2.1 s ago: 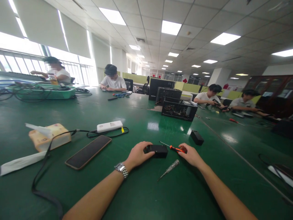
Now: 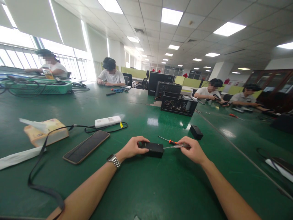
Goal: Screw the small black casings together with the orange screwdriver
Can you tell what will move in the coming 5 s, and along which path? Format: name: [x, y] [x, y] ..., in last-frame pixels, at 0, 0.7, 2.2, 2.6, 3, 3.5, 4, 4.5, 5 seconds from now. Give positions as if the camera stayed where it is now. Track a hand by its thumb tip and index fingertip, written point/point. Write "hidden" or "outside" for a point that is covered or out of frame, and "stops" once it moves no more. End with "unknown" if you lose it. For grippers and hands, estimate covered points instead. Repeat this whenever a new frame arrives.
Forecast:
small black casing: [152, 149] [152, 150] [154, 149] [154, 152] [155, 153] [153, 150] [157, 153] stops
clear tester screwdriver: [177, 147] [177, 147] [176, 151] [172, 157] [171, 160] [173, 154] [173, 155] [170, 156] hidden
left hand: [148, 150]/[150, 143] [149, 150]/[150, 144] [150, 151]/[150, 144] [150, 153]/[151, 144] [150, 153]/[152, 143] [150, 151]/[150, 143] [154, 154]/[154, 146] [155, 156]/[155, 148] [154, 157]/[155, 148]
right hand: [182, 148]/[178, 146] [179, 142]/[179, 145] [175, 151]/[179, 159] [171, 157]/[175, 164] [170, 162]/[177, 166] [170, 156]/[172, 161] [170, 147]/[169, 153] [168, 148]/[164, 149] [167, 150]/[165, 155]

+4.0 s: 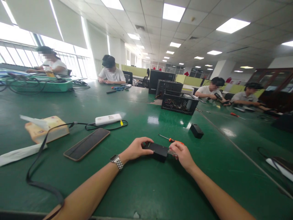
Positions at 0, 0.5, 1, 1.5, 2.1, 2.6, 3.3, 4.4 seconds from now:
right hand: [170, 145]/[169, 151] [168, 146]/[165, 147] [167, 148]/[165, 153] [167, 147]/[164, 152] [164, 153]/[163, 149] [174, 144]/[169, 146] [175, 146]/[170, 150] [172, 144]/[168, 145]

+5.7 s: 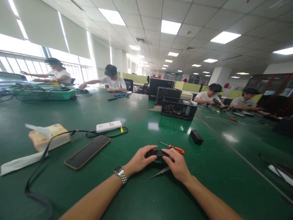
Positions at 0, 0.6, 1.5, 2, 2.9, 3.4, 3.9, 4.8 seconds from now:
small black casing: [158, 156] [158, 157] [165, 143] [187, 149] [212, 155] [211, 156] [210, 153] [209, 149]
left hand: [156, 157]/[158, 148] [156, 159]/[158, 150] [146, 142]/[146, 139] [147, 142]/[147, 141] [148, 146]/[148, 143] stops
right hand: [165, 157]/[161, 150] [161, 158]/[161, 148] [167, 145]/[166, 136] unknown

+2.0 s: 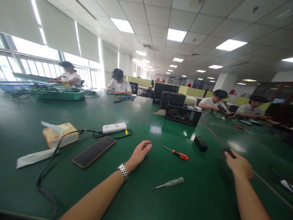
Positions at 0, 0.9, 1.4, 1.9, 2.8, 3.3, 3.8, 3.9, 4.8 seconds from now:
small black casing: [193, 155] [218, 163] [216, 164] [215, 161] [214, 157] [211, 156] [212, 156] [211, 155] [220, 162]
left hand: [151, 145]/[151, 144] [152, 149]/[152, 147] [152, 150]/[151, 146] [152, 150]/[151, 144] [153, 151]/[151, 146] [153, 152]/[152, 148] [153, 153]/[153, 149] stops

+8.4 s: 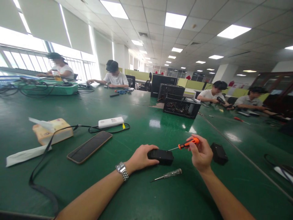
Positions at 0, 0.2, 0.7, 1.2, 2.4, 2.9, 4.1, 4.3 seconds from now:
small black casing: [161, 156] [159, 153] [159, 150] [159, 151] [156, 154] stops
orange screwdriver: [184, 145] [181, 144] [179, 147] [176, 153] [171, 152] [164, 143] stops
clear tester screwdriver: [168, 175] [168, 175] [168, 175] [168, 175] [168, 175] [170, 163] [178, 153] [178, 153]
left hand: [157, 163]/[158, 150] [157, 159]/[158, 146] [155, 156]/[157, 144] [156, 157]/[157, 146] [153, 155]/[155, 148] [152, 153]/[153, 146] stops
right hand: [190, 143]/[192, 136] [190, 145]/[192, 137] [187, 147]/[188, 139] [184, 155]/[185, 146] [173, 151]/[174, 151] [170, 167]/[172, 168] [178, 154]/[177, 157] [178, 154]/[178, 157]

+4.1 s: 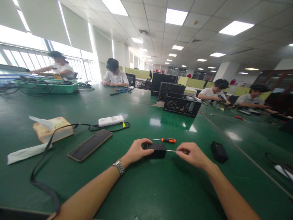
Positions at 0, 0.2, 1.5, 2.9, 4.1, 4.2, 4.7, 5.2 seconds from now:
clear tester screwdriver: [179, 152] [179, 152] [175, 150] [173, 153] hidden hidden hidden hidden
left hand: [153, 150]/[153, 145] [153, 150]/[153, 145] [154, 153]/[154, 145] [156, 156]/[157, 148] stops
right hand: [178, 153]/[177, 155] [178, 153]/[178, 155] [173, 150]/[172, 151] [173, 145]/[171, 149] [163, 153]/[162, 144] [163, 153]/[162, 144] [161, 155]/[161, 143] [169, 147]/[167, 139]

